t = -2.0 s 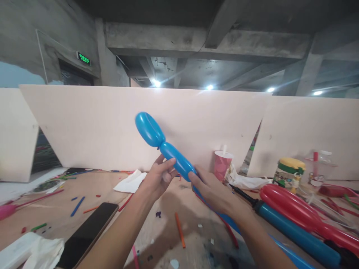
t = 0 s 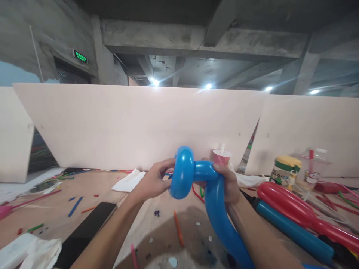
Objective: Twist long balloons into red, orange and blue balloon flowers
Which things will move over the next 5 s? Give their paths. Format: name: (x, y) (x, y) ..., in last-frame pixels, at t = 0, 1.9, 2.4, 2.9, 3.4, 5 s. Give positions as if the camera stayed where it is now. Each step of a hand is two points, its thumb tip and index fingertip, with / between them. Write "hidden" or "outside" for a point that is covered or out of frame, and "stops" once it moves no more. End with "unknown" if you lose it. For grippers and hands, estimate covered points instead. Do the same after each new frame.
long blue balloon: (210, 175) (201, 185) (197, 193) (197, 193) (196, 193) (203, 186)
left hand: (182, 182)/(190, 165) (183, 168)/(177, 151) (177, 185)/(180, 166) (178, 184)/(187, 172) (178, 186)/(184, 175) (206, 255)/(210, 186)

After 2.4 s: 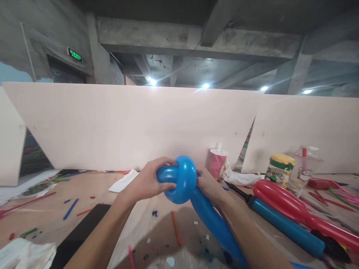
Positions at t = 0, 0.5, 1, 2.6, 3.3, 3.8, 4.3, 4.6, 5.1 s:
long blue balloon: (194, 192) (193, 192) (193, 192) (200, 185) (193, 188) (187, 186) (186, 182) (183, 179) (159, 159)
left hand: (174, 184)/(177, 166) (175, 184)/(184, 171) (175, 185)/(180, 174) (202, 254)/(206, 186) (173, 175)/(179, 156) (164, 167)/(166, 160) (131, 151)/(132, 149) (144, 149)/(150, 150) (122, 147)/(122, 152)
right hand: (181, 178)/(177, 175) (191, 183)/(183, 183) (188, 184)/(182, 185) (193, 169)/(191, 177) (185, 172)/(181, 175) (181, 181)/(183, 186) (194, 188)/(186, 182) (182, 185)/(179, 182) (180, 179)/(179, 183)

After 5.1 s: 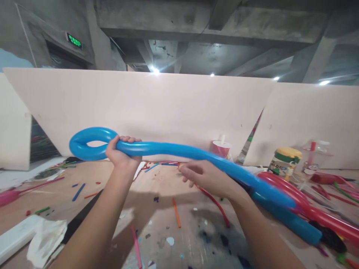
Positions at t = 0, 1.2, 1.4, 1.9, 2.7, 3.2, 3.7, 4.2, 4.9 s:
long blue balloon: (160, 149) (170, 185) (170, 185) (173, 185) (170, 187) (169, 189) (171, 179) (183, 168) (180, 180)
left hand: (123, 136)/(123, 141) (162, 145)/(163, 154) (165, 146)/(167, 151) (165, 155)/(174, 143) (172, 158)/(180, 153) (172, 161)/(180, 158) (177, 169)/(178, 157) (190, 173)/(191, 167) (181, 179)/(187, 178)
right hand: (181, 169)/(179, 173) (174, 174)/(168, 161) (169, 183)/(168, 164) (173, 177)/(168, 161) (169, 177)/(165, 163) (167, 184)/(164, 174) (186, 164)/(185, 163) (188, 160)/(192, 166) (190, 175)/(181, 166)

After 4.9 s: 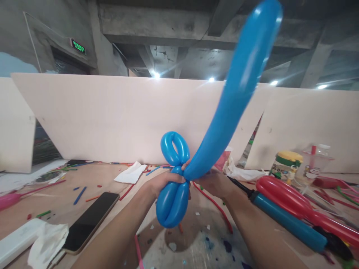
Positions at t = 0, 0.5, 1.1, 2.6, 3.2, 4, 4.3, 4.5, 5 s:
long blue balloon: (183, 183) (184, 182) (195, 186) (196, 177) (185, 172) (169, 179) (169, 180) (171, 187) (151, 196)
left hand: (184, 182)/(190, 181) (185, 178)/(188, 180) (188, 178)/(194, 163) (193, 197)/(197, 172) (184, 180)/(186, 173) (161, 180)/(173, 176) (164, 176)/(170, 169) (165, 160)/(169, 161) (167, 159)/(166, 165)
right hand: (193, 178)/(184, 169) (189, 170)/(188, 165) (210, 153)/(215, 150) (200, 157)/(199, 167) unknown

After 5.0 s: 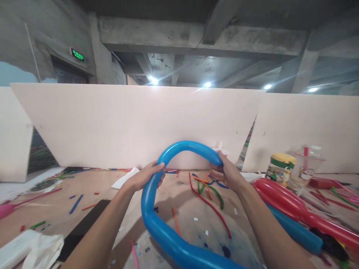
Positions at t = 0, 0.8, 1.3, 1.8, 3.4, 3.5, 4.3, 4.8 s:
long blue balloon: (148, 202) (172, 206) (170, 206) (169, 210) (169, 208) (168, 210) (177, 206) (177, 208)
left hand: (164, 164)/(164, 170) (179, 165)/(182, 167) (181, 167)/(181, 173) (185, 173)/(184, 174) (180, 168)/(186, 169) (181, 169)/(186, 170) (177, 158)/(183, 163) (180, 161)/(183, 163)
right hand: (217, 151)/(216, 162) (182, 168)/(188, 160) (182, 174)/(176, 160) (182, 173)/(180, 175) (187, 171)/(184, 172) (186, 172)/(183, 173) (188, 169)/(184, 168) (188, 169)/(184, 169)

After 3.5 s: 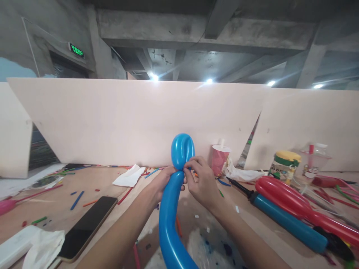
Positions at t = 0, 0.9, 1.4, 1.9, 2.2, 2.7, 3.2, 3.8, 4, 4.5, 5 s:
long blue balloon: (169, 208) (179, 204) (178, 206) (176, 213) (176, 224) (195, 234) (204, 237) (199, 212) (202, 213) (196, 212) (201, 214)
left hand: (182, 166)/(188, 167) (178, 155)/(184, 160) (182, 158)/(184, 160) (187, 172)/(187, 168) (187, 174)/(189, 169) (185, 175)/(185, 175) (179, 183)/(178, 186) (183, 169)/(186, 170) (188, 174)/(193, 175) (180, 168)/(183, 168) (192, 168)/(193, 162)
right hand: (188, 169)/(185, 170) (190, 167)/(186, 165) (190, 166)/(186, 166) (187, 172)/(183, 172) (193, 167)/(190, 169) (191, 168)/(187, 170) (186, 176)/(182, 179) (189, 161)/(186, 161) (190, 159)/(186, 164) (182, 169)/(182, 170) (194, 162)/(192, 163)

